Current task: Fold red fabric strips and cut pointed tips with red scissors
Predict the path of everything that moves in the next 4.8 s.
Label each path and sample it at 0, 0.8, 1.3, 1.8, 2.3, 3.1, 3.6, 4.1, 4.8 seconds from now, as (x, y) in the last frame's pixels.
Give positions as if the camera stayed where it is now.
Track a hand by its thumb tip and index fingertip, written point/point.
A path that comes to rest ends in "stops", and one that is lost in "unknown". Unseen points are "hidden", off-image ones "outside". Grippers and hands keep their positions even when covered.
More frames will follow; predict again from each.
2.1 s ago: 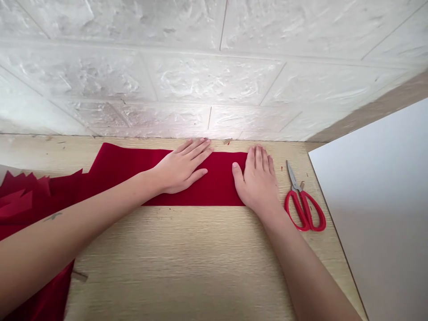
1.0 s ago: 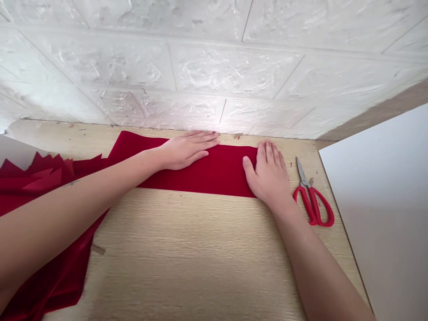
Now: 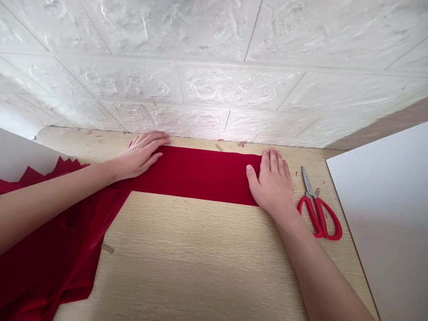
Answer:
red fabric strip: (203, 174) (203, 174) (203, 174) (203, 174) (203, 174) (199, 170) (204, 167) (200, 161) (199, 158)
left hand: (162, 153)/(171, 143) (152, 145)/(142, 154) (227, 187)/(220, 172) (194, 177)/(188, 147) (168, 189)/(178, 196) (185, 192)/(185, 183) (125, 171)/(144, 162) unknown
right hand: (250, 165)/(264, 151) (250, 165)/(265, 151) (251, 166)/(267, 151) (254, 167)/(266, 152) (253, 166)/(266, 152) (239, 191)/(236, 191) (280, 190)/(266, 184) (279, 176)/(273, 176) (275, 162)/(281, 169)

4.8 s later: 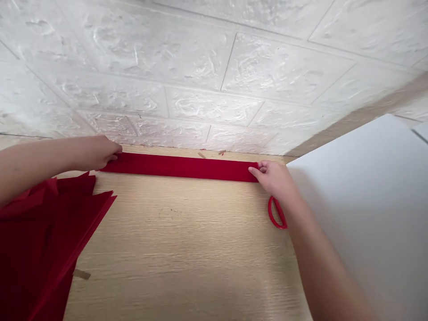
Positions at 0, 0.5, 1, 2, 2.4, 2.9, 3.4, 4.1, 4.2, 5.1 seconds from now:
red fabric strip: (184, 167) (182, 168) (183, 168) (186, 167) (187, 166) (186, 166) (180, 166) (183, 164) (182, 163) (166, 167)
left hand: (113, 149)/(110, 161) (115, 150)/(112, 163) (115, 147)/(113, 158) (113, 152)/(112, 153) (111, 152)/(112, 154) (113, 153)/(115, 156) unknown
right hand: (250, 168)/(255, 174) (254, 163)/(252, 169) (256, 164)/(252, 168) (255, 164)/(253, 164) (256, 163)/(253, 163) (257, 164)/(254, 160) (257, 164)/(254, 159) (257, 164)/(256, 159) (256, 164)/(256, 159) (239, 167)/(239, 166)

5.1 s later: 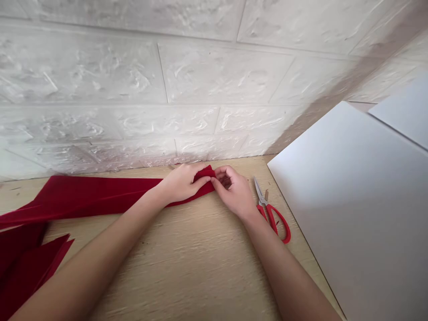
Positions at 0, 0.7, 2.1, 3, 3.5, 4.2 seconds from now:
red fabric strip: (127, 194) (121, 193) (114, 195) (119, 194) (122, 193) (124, 193)
left hand: (208, 178)/(207, 180) (208, 167)/(201, 179) stops

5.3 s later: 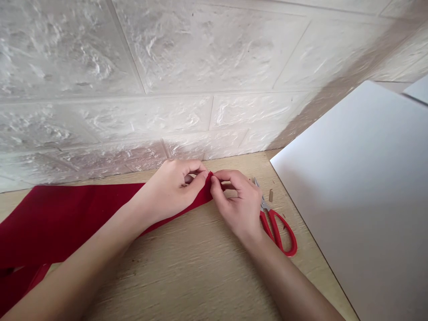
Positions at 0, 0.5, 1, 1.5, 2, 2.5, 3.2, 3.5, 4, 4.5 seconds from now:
left hand: (208, 176)/(210, 188) (208, 177)/(208, 187) (207, 178)/(206, 187) (208, 178)/(206, 187) (207, 179)/(204, 187) (208, 177)/(206, 185) (208, 172)/(206, 182) (209, 173)/(207, 182) (210, 174)/(209, 178) (207, 175)/(211, 179)
right hand: (214, 178)/(211, 182) (214, 178)/(213, 176) (213, 176)/(213, 178) (213, 176)/(213, 177) (212, 176)/(210, 178) (214, 175)/(210, 177) (215, 175)/(211, 172) (214, 175)/(211, 173) (214, 175)/(210, 176) (210, 177)/(205, 179)

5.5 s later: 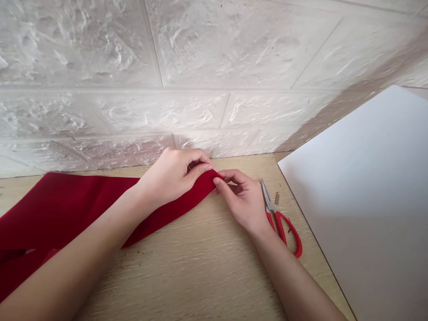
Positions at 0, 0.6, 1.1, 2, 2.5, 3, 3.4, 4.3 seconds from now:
left hand: (210, 165)/(210, 171) (210, 170)/(216, 177) (208, 168)/(210, 177) (214, 174)/(218, 173) (214, 172)/(216, 175) (210, 177)/(210, 180) (207, 182)/(206, 185) (210, 176)/(212, 183)
right hand: (213, 179)/(212, 177) (213, 178)/(212, 176) (215, 176)/(214, 179) (215, 176)/(211, 180) (214, 177)/(212, 181) (211, 181)/(210, 183) stops

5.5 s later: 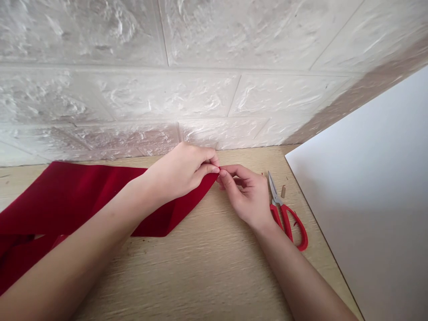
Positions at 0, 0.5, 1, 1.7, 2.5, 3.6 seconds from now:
left hand: (213, 165)/(215, 174) (212, 165)/(217, 176) (214, 170)/(213, 176) (214, 167)/(220, 168) (212, 163)/(219, 154) (222, 167)/(226, 168)
right hand: (220, 171)/(214, 175) (221, 172)/(214, 174) (218, 175)/(213, 179) (226, 171)/(226, 182) (227, 166)/(227, 171) (224, 169)/(219, 170)

